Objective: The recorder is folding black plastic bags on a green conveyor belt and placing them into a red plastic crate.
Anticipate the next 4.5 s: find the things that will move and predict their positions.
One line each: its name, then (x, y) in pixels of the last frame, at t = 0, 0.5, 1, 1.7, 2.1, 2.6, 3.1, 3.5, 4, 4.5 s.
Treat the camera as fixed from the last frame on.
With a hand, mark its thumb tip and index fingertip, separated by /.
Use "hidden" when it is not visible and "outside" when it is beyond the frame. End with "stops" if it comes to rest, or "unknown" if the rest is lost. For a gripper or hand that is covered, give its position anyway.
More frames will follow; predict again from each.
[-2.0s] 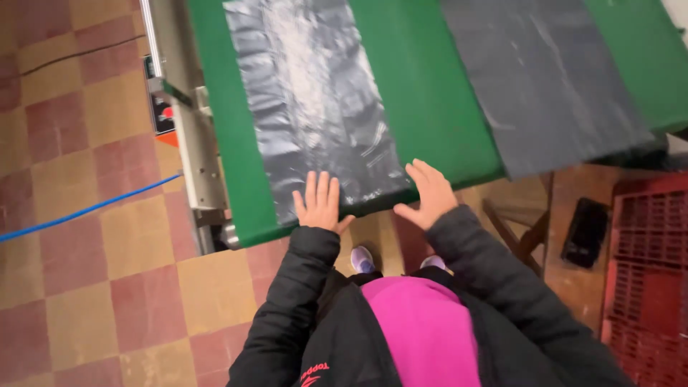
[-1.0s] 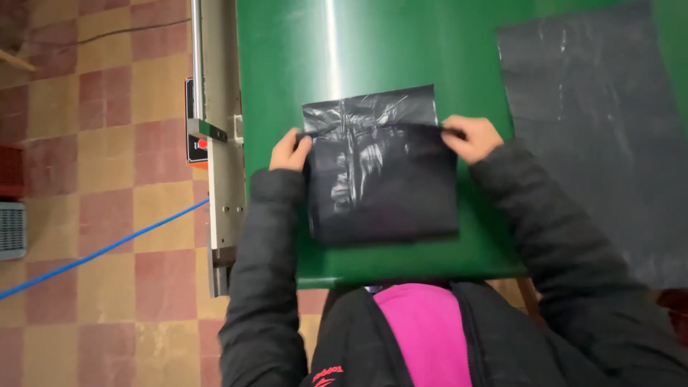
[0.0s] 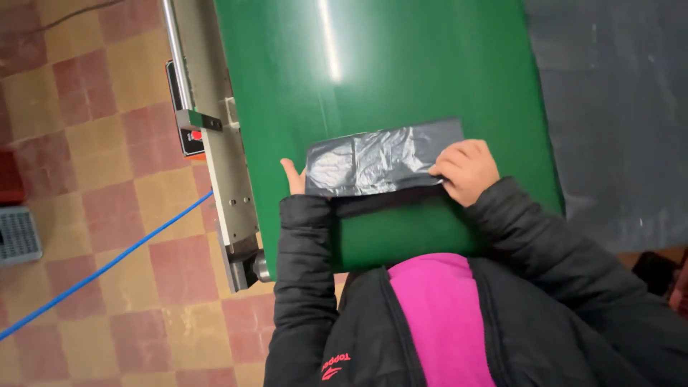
black plastic bag: (383, 161) (386, 182) (423, 173) (407, 167) stops
black plastic bag: (618, 113) (618, 113) (618, 113) (589, 101) (576, 111) (542, 104) (555, 103) (567, 110) (576, 125) (596, 136)
left hand: (284, 161)/(322, 145) (341, 222)/(337, 216) (384, 139)/(389, 161) (569, 237)/(588, 229) (594, 180)/(594, 171) (500, 39)/(490, 34) (539, 79)/(542, 73) (506, 116)/(496, 94) (549, 171)/(538, 169) (620, 108)/(594, 101)
right hand: (444, 175)/(434, 170) (403, 219)/(390, 200) (441, 190)/(434, 183) (559, 246)/(559, 223) outside (644, 12)/outside (683, 24)/outside (681, 137)/(680, 128) (564, 187)/(563, 165) (636, 160)/(628, 152)

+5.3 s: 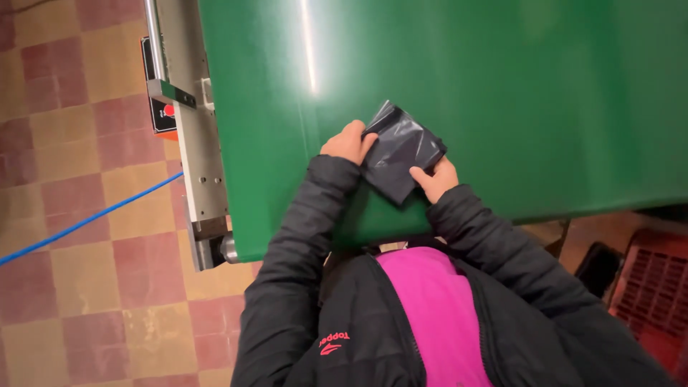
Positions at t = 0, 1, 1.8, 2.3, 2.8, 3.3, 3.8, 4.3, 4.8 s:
black plastic bag: (398, 163) (451, 204) hidden hidden hidden hidden hidden hidden hidden
black plastic bag: (400, 148) (454, 198) (569, 284) (635, 290) outside hidden hidden hidden hidden
black plastic bag: hidden hidden hidden hidden (334, 51) (318, 150) (320, 162) (336, 164) (336, 154)
left hand: (375, 135)/(361, 130) (439, 197)/(448, 184) (500, 259)/(510, 254) (481, 263)/(486, 255) (430, 269)/(431, 259) (343, 260)/(339, 226) (312, 271)/(313, 267) (260, 137)/(259, 135) (269, 118)/(256, 114)
right hand: (413, 169)/(420, 149) (450, 208)/(466, 176) (578, 305)/(593, 307) (587, 291)/(607, 277) outside (392, 270)/(394, 241) (409, 255)/(404, 249) (381, 118)/(382, 107) (356, 103)/(361, 84)

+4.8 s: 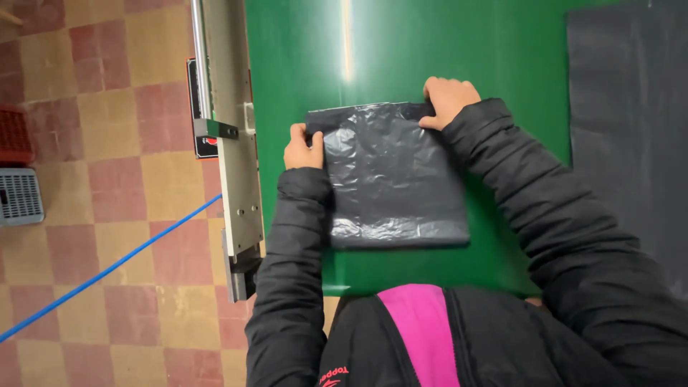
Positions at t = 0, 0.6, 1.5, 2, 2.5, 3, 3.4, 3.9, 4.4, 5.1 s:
black plastic bag: (391, 175) (388, 198) (430, 196) (405, 209) (414, 186) stops
black plastic bag: (634, 140) (634, 140) (634, 140) (634, 140) (620, 168) (577, 114) (577, 120) (600, 140) (619, 137) (612, 158)
left hand: (321, 131)/(306, 125) (291, 183)/(326, 169) (397, 166)/(400, 185) (471, 261)/(474, 244) (593, 299)/(619, 295) (556, 65)/(551, 49) (589, 71)/(571, 43) (492, 107)/(524, 107) (561, 192)/(576, 174) (606, 137)/(584, 130)
right hand: (421, 120)/(429, 98) (440, 230)/(431, 223) (445, 229)/(439, 217) (506, 291)/(495, 279) (657, 296)/(672, 279) outside (672, 45)/outside outside outside (646, 191)/(634, 175)

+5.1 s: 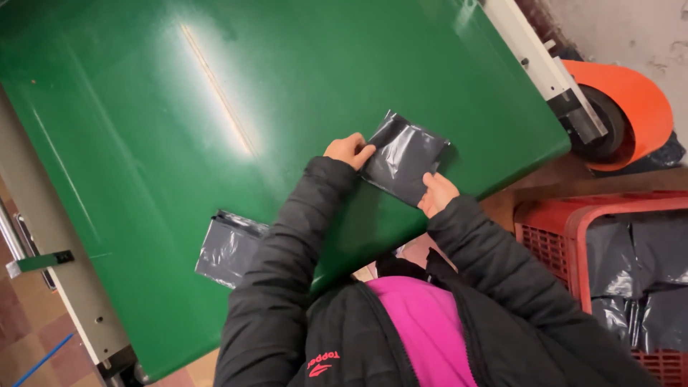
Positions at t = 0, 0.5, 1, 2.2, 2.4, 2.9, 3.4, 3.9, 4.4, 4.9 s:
black plastic bag: (231, 249) (231, 249) (278, 251) hidden hidden hidden hidden hidden hidden hidden
black plastic bag: (404, 158) (390, 182) (261, 250) (554, 296) (532, 286) (491, 249) (491, 249) hidden hidden hidden
black plastic bag: hidden hidden hidden hidden hidden hidden (68, 156) (68, 156) (113, 280) (161, 261)
left hand: (373, 148)/(363, 148) (370, 198)/(358, 191) (247, 232)/(230, 225) (342, 259)/(347, 249) (348, 261)/(353, 253) (342, 264)/(344, 253) (315, 294)/(310, 281) (249, 332)/(225, 312) (224, 330)/(220, 328) (152, 337)/(153, 327)
right hand: (426, 173)/(416, 164) (418, 186)/(422, 167) (295, 243)/(295, 223) (551, 303)/(564, 296) (537, 292)/(548, 287) (494, 291)/(498, 295) (358, 286)/(352, 275) (283, 269)/(282, 252) (250, 311)/(223, 292) (302, 253)/(298, 244)

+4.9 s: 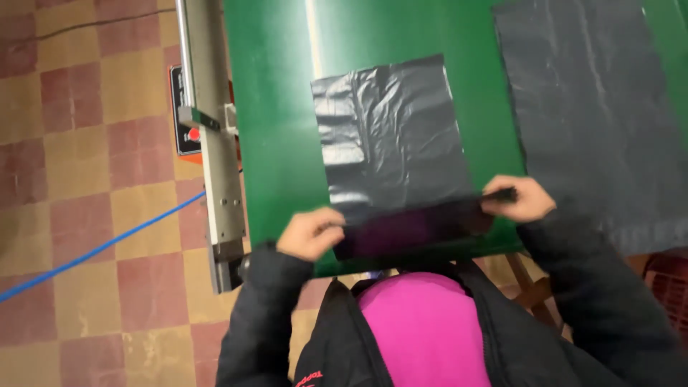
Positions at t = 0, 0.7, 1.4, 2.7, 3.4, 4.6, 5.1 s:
black plastic bag: (392, 156) (400, 128) (391, 146) (433, 171) (407, 143) stops
black plastic bag: (597, 118) (597, 118) (597, 118) (597, 118) (561, 119) (533, 106) (544, 93)
left hand: (338, 228)/(340, 219) (341, 92)/(332, 83) (312, 145)/(330, 138) (426, 162)/(411, 147) (579, 181)/(581, 172) (475, 56)/(504, 67) (532, 124)/(538, 92)
right hand: (484, 206)/(482, 195) (427, 80)/(429, 62) (445, 165)/(438, 157) (479, 245)/(466, 237) outside (646, 34)/(647, 20) (630, 104)/(629, 97)

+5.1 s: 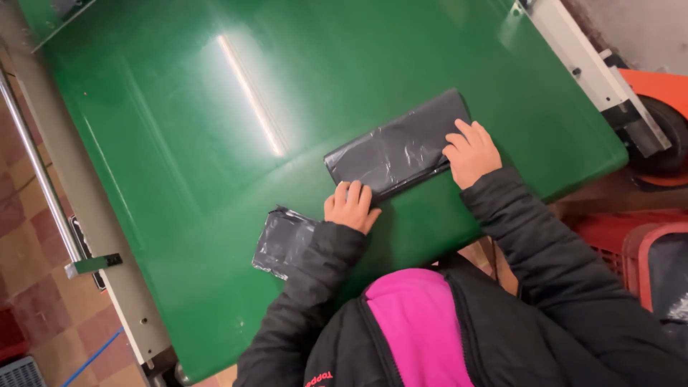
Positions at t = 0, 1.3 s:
black plastic bag: (398, 147) (392, 208)
left hand: (375, 203)/(362, 180) (347, 239)/(334, 228)
right hand: (453, 154)/(448, 150) (406, 222)/(410, 194)

